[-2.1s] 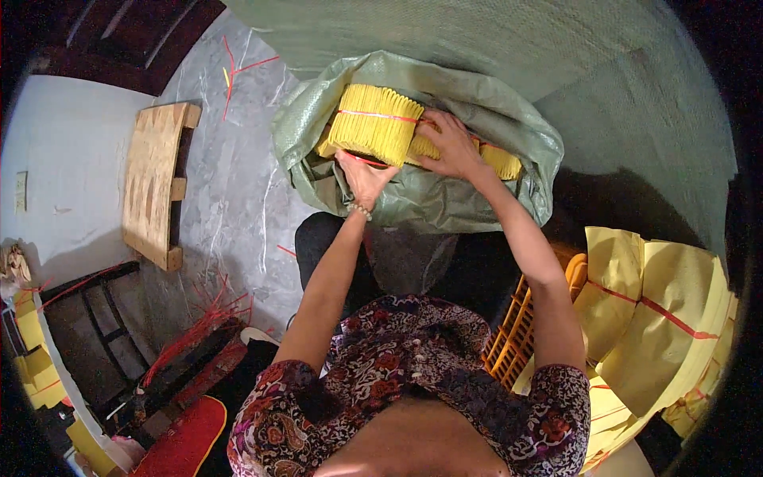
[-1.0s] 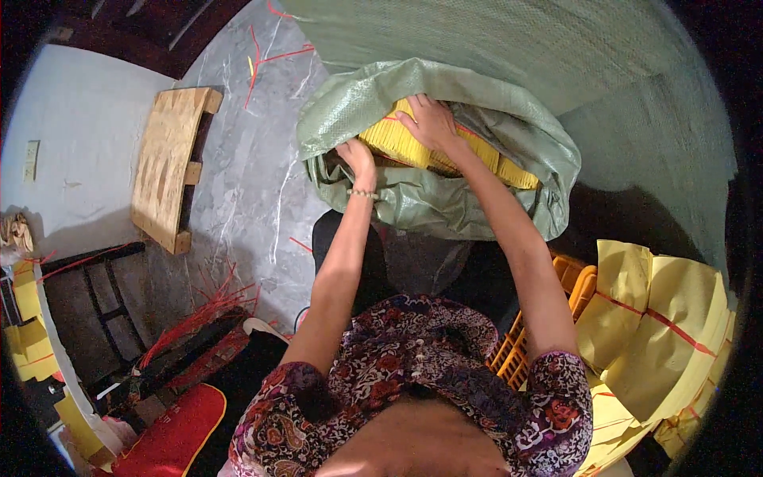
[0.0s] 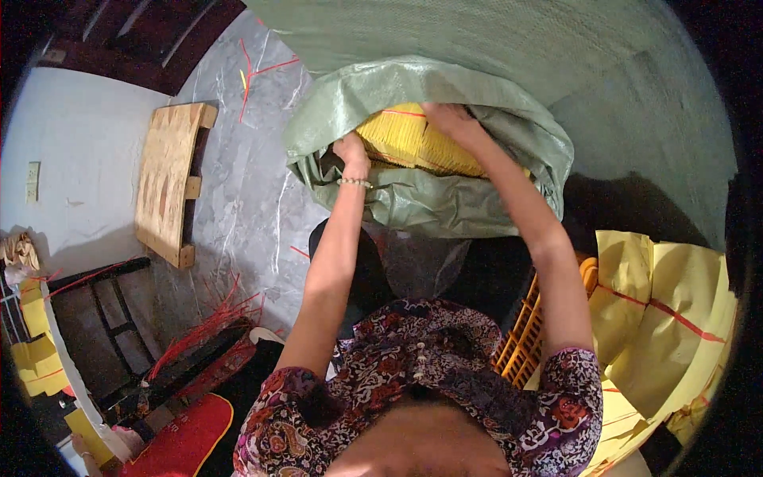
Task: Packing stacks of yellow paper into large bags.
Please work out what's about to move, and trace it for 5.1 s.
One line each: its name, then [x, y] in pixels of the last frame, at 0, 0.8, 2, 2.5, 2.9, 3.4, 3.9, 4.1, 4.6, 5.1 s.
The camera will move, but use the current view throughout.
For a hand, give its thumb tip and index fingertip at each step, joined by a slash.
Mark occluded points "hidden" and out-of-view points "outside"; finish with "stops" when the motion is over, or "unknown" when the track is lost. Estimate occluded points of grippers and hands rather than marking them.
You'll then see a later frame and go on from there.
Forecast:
yellow paper bundle tied with red string: [391, 134] [401, 148] [390, 139] [390, 152] [392, 144] [411, 154] stops
green woven sack: [429, 149] [434, 153] [433, 152] [432, 153] [434, 151] [443, 157] [436, 172] [436, 178] [436, 175] [467, 188]
left hand: [341, 119]/[338, 123] [354, 103]/[334, 94] [404, 117]/[418, 114] [353, 136]/[353, 130] [338, 112]/[351, 105] [368, 144]/[362, 137] [447, 269]/[460, 245] [456, 264]/[469, 255] [481, 250]/[485, 230] [505, 63]/[519, 23]
right hand: [413, 105]/[419, 89] [418, 124]/[419, 107] [430, 100]/[431, 83] [392, 118]/[392, 99] [382, 116]/[382, 98] [445, 205]/[451, 186] [472, 230]/[478, 224] [500, 225]/[507, 216] [514, 208]/[517, 208] unknown

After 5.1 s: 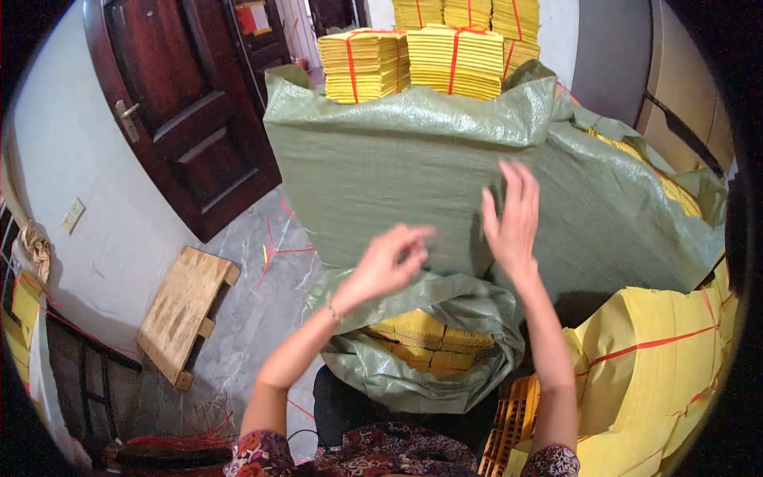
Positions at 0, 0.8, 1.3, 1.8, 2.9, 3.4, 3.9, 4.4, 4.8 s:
yellow paper bundle tied with red string: [362, 66] [370, 64] [341, 115] [301, 196] [428, 358] [426, 359] [419, 358] [446, 354] [453, 366]
left hand: [424, 256]/[430, 233] [396, 73]/[334, 35] unknown
right hand: [489, 195]/[502, 169] [464, 147]/[476, 121] unknown

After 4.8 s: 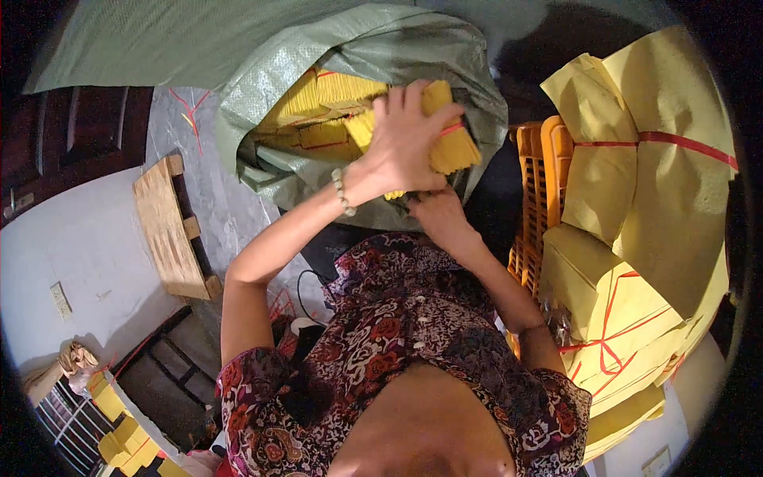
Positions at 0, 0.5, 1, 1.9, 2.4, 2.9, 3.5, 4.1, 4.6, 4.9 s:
yellow paper bundle tied with red string: [420, 137] [401, 152] [419, 126] [441, 115] [453, 120] [432, 122] stops
green woven sack: [361, 117] [362, 121] [360, 119] [358, 112] [369, 113] [328, 147] stops
left hand: [436, 170]/[459, 107] [416, 189]/[434, 133] [429, 160]/[454, 112] [426, 113]/[434, 115] [414, 115]/[425, 111] [400, 75]/[393, 51] unknown
right hand: [419, 211]/[419, 206] [420, 217]/[417, 212] [428, 218]/[422, 211] [496, 108]/[496, 92] [487, 103]/[496, 86] [461, 3]/outside unknown

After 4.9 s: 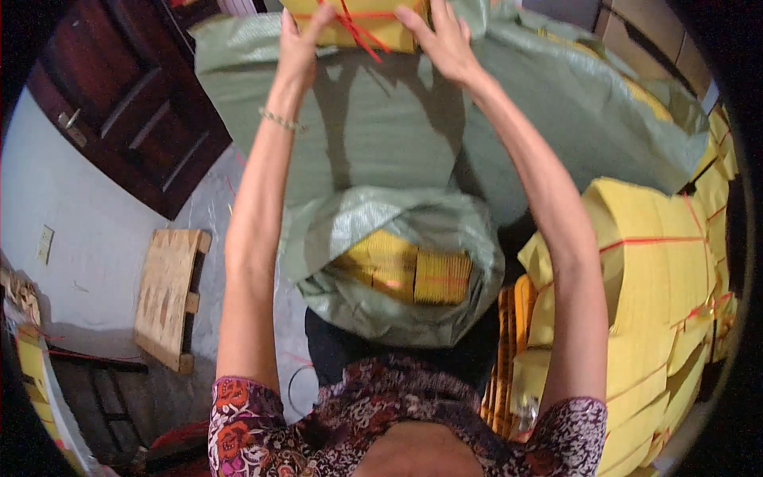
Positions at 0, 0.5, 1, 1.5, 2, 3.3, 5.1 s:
yellow paper bundle tied with red string: [355, 21] [395, 177] [405, 280] [410, 284] [383, 280] [388, 276] [395, 276]
left hand: [320, 9]/outside [344, 155]/[335, 124] [376, 285]/[373, 271] [371, 316]/[360, 289] [348, 324]/[351, 321] [384, 269]/[378, 269] [444, 6]/outside
right hand: [395, 10]/outside [431, 184]/[488, 104] [416, 308]/[452, 242] [439, 276]/[454, 254] [382, 280]/[424, 255] [416, 307]/[424, 274] [434, 56]/[441, 31]

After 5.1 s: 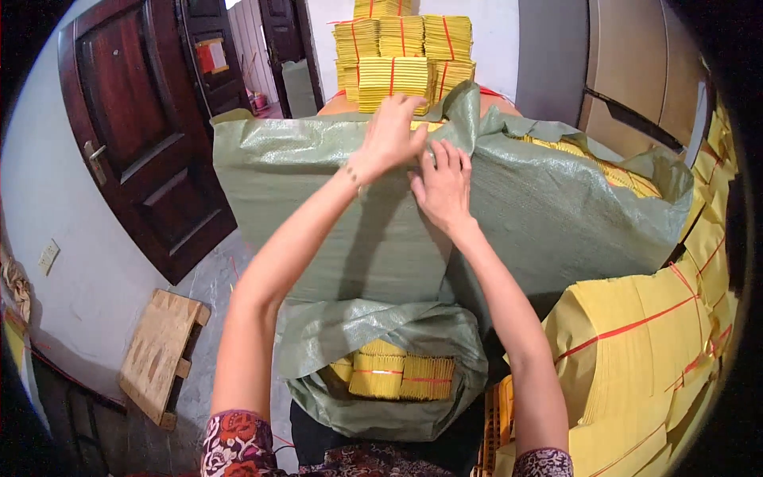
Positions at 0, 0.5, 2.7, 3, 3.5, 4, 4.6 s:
yellow paper bundle tied with red string: [393, 82] [391, 85] hidden [375, 350] [391, 376] [373, 388] [328, 350]
left hand: [425, 125]/[423, 102] [440, 89]/[423, 46] [220, 211]/[292, 191] [328, 350]/[337, 335] [347, 383]/[356, 378] [306, 370]/[294, 367] [293, 369]/[285, 369]

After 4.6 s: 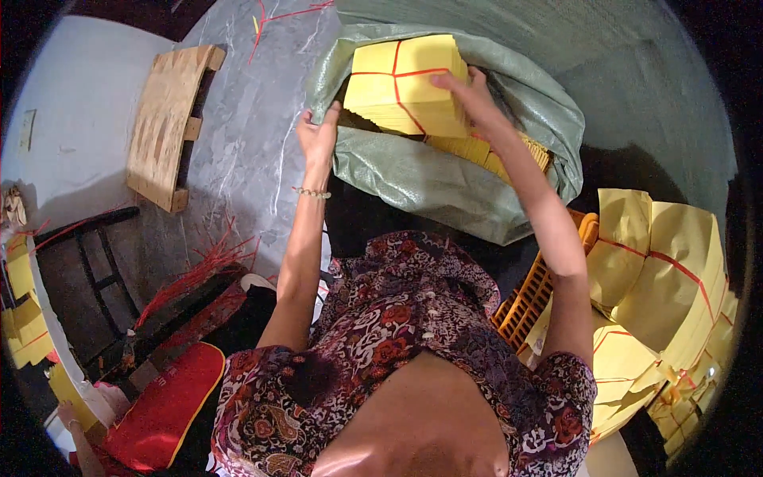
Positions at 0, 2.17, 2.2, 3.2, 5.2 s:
yellow paper bundle tied with red string: [405, 85] [403, 120] [403, 120] [404, 128] hidden
green woven sack: [444, 134] [444, 146] [444, 146] [453, 152] [457, 149]
left hand: [335, 107]/[323, 108] [337, 153]/[337, 142] [337, 154]/[335, 142] [358, 159]/[355, 142] [329, 88]/[348, 92]
right hand: [437, 74]/[463, 69] [379, 116]/[425, 96] [380, 117]/[426, 97] [367, 132]/[398, 104] [397, 126]/[397, 113]

